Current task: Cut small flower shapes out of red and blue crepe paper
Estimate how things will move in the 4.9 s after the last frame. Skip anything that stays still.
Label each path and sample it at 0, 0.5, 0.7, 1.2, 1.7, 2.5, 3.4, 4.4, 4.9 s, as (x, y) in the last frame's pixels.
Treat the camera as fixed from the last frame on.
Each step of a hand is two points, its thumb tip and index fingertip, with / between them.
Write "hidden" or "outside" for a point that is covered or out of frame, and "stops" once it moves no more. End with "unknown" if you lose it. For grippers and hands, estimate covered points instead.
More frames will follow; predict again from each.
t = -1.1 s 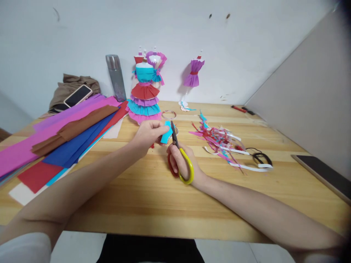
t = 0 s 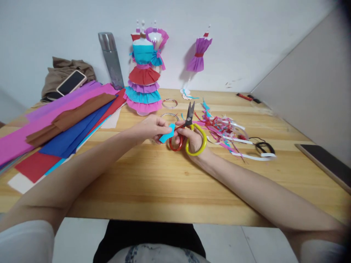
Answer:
scissors with yellow and red handles: (188, 130) (184, 133) (189, 130) (196, 125) (193, 126) (191, 125) (191, 121) (193, 125) (191, 128)
small light blue crepe paper piece: (168, 134) (164, 143) (169, 136) (172, 127) (172, 125) (170, 123) (164, 101) (168, 105) (166, 108)
left hand: (173, 132)/(167, 137) (169, 141)/(165, 145) (175, 135)/(166, 140) (174, 133)/(173, 134) (170, 130)/(169, 131) (177, 127)/(171, 132) (165, 107)/(157, 113) (170, 112)/(164, 113) (167, 114)/(163, 114)
right hand: (174, 125)/(177, 124) (168, 134)/(174, 127) (174, 127)/(178, 119) (181, 121)/(187, 115) (180, 119)/(183, 119) (174, 124)/(180, 120) (193, 120)/(176, 129) (188, 125)/(178, 134) (182, 129)/(176, 137)

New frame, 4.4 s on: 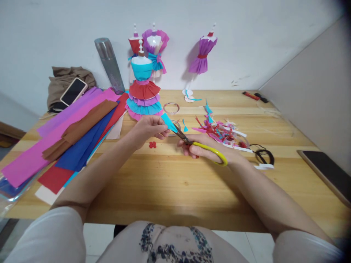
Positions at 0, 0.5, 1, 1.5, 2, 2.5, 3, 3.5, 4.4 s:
right hand: (188, 148)/(179, 149) (182, 149)/(177, 150) (183, 147)/(177, 151) (182, 149)/(176, 149) (180, 145)/(173, 147) stops

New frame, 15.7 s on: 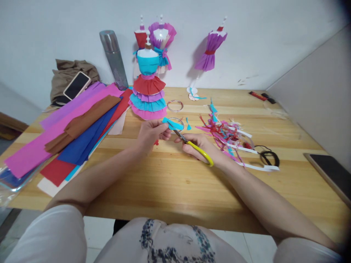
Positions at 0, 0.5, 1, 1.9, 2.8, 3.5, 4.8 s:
scissors with yellow and red handles: (188, 143) (190, 142) (196, 134) (199, 134) (197, 136) (190, 147) (205, 134)
small light blue crepe paper piece: (173, 125) (172, 124) (175, 127) (185, 137) (180, 137) (181, 116) (186, 127)
left hand: (171, 124)/(169, 130) (171, 123)/(168, 129) (172, 126)/(170, 132) (173, 139)/(175, 141) (180, 142)/(176, 144) (185, 120)/(180, 125) (187, 133)/(184, 137)
right hand: (177, 148)/(175, 145) (181, 145)/(178, 145) (186, 132)/(182, 134) (181, 136)/(181, 125) (184, 133)/(183, 127) (186, 142)/(175, 140) (185, 134)/(191, 124)

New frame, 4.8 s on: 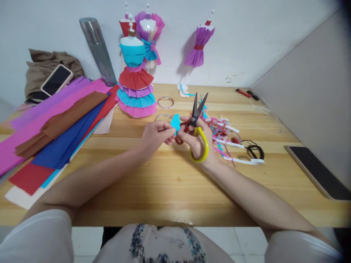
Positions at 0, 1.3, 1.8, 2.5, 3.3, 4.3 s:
scissors with yellow and red handles: (194, 130) (178, 143) stops
small light blue crepe paper piece: (175, 123) (165, 111) stops
left hand: (176, 129)/(173, 134) (165, 115)/(166, 121) stops
right hand: (174, 130)/(180, 121) (165, 142)/(164, 139) (165, 141)/(164, 142) stops

